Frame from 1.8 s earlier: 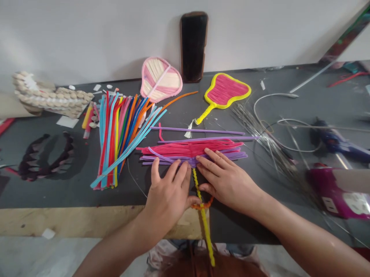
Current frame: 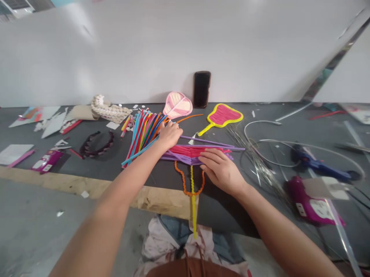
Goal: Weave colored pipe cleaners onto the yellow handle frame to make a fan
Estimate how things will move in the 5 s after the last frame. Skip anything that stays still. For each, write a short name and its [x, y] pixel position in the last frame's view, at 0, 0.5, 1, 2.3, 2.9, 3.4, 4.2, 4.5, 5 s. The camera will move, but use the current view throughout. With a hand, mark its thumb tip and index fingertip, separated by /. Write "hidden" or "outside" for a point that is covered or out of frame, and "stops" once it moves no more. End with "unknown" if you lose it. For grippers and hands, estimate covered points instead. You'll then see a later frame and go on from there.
purple pipe cleaner: [207, 145] [239, 129] [244, 172] [224, 166] [204, 167] [199, 168] [193, 168] stops
left hand: [178, 133]/[180, 137] [186, 138]/[187, 140] [192, 161]/[192, 161] [179, 160]/[181, 164] [179, 160]/[180, 163] [182, 163]/[185, 165] [190, 172]/[193, 168] stops
right hand: [203, 165]/[195, 159] [224, 155]/[219, 142] [212, 162]/[210, 163] [198, 169]/[197, 161] [200, 165]/[200, 166] [203, 162]/[202, 166] [218, 156]/[217, 156] [234, 169]/[237, 165] [214, 163]/[212, 158]

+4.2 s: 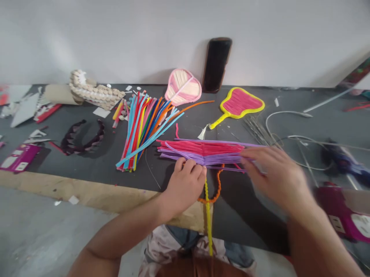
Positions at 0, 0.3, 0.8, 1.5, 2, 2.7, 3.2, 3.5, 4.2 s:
left hand: [201, 175]/[205, 168] [200, 177]/[205, 168] [197, 175]/[205, 167] [200, 176]/[206, 168] [170, 157]/[171, 155] [173, 159]/[175, 159] [197, 166]/[198, 163] [190, 163]/[193, 160] [199, 163]/[202, 160]
right hand: [244, 160]/[240, 158] [258, 173]/[260, 168] [237, 168]/[233, 161] [218, 168]/[214, 164] [218, 168]/[213, 166] stops

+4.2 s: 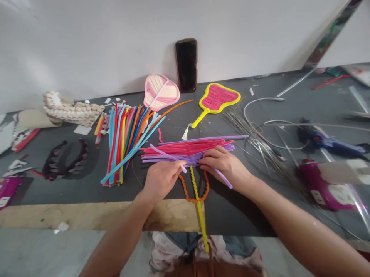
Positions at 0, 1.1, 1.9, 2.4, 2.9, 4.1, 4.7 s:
right hand: [201, 164]/[199, 164] [204, 161]/[203, 164] [199, 163]/[196, 166] [199, 161]/[200, 165] [200, 161]/[197, 162] [197, 162]/[192, 164] [187, 162]/[185, 165]

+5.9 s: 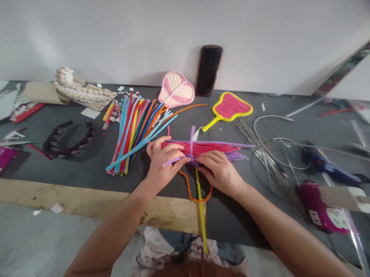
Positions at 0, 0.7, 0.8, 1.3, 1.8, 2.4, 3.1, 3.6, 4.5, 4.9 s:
woven pipe cleaner fan with yellow handle: [195, 162] [197, 162] [197, 162] [198, 161] [198, 160] [197, 158] [196, 169] [199, 181] stops
purple pipe cleaner: [193, 160] [193, 155] [193, 155] [198, 159] [198, 167] [199, 163] [198, 173] [201, 184] [196, 183] [195, 181]
left hand: [189, 158]/[185, 160] [189, 154]/[189, 158] [190, 154]/[189, 158] [197, 161]/[196, 159] [192, 164]/[195, 165] [195, 162]/[195, 160] [196, 170]/[194, 169] [195, 185]/[197, 183] [197, 185]/[196, 185] [194, 182]/[194, 185]
right hand: [199, 166]/[193, 162] [205, 161]/[188, 150] [203, 161]/[188, 152] [201, 159]/[199, 161] [212, 172]/[202, 166] [207, 165]/[200, 166] [207, 175]/[207, 180] [206, 185]/[205, 186] [199, 182]/[197, 183] [204, 186]/[198, 186]

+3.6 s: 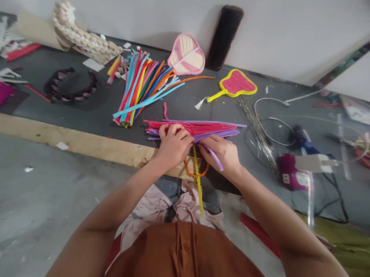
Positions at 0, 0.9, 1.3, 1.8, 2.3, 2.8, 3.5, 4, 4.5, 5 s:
left hand: [191, 142]/[193, 142] [194, 141]/[192, 144] [191, 139]/[190, 143] [182, 133]/[178, 119] [198, 160]/[210, 152] [190, 144]/[193, 143] [187, 146]/[190, 144] [186, 149]/[189, 145] stops
right hand: [201, 144]/[200, 146] [196, 139]/[193, 142] [200, 143]/[193, 144] [199, 145]/[194, 148] [200, 146]/[198, 151] [201, 143]/[196, 144] [214, 140]/[208, 140] [203, 152]/[197, 142] [188, 164]/[192, 141] [202, 124]/[193, 122]

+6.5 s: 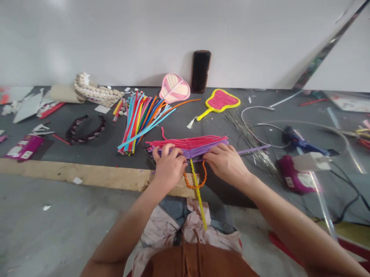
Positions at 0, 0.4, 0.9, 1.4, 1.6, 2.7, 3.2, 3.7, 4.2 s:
purple pipe cleaner: [224, 155] [211, 156] [199, 161] [197, 161] stops
left hand: [186, 161]/[185, 164] [181, 160]/[183, 161] [163, 154]/[164, 156] [187, 164]/[186, 164] [187, 164]/[186, 162] [154, 166]/[151, 160] [155, 165]/[153, 160] [173, 159]/[170, 154] [159, 150]/[161, 149]
right hand: [207, 158]/[206, 160] [194, 169]/[191, 169] [192, 171]/[190, 170] [199, 161]/[201, 162] [199, 160]/[203, 163] [196, 156]/[199, 160] stops

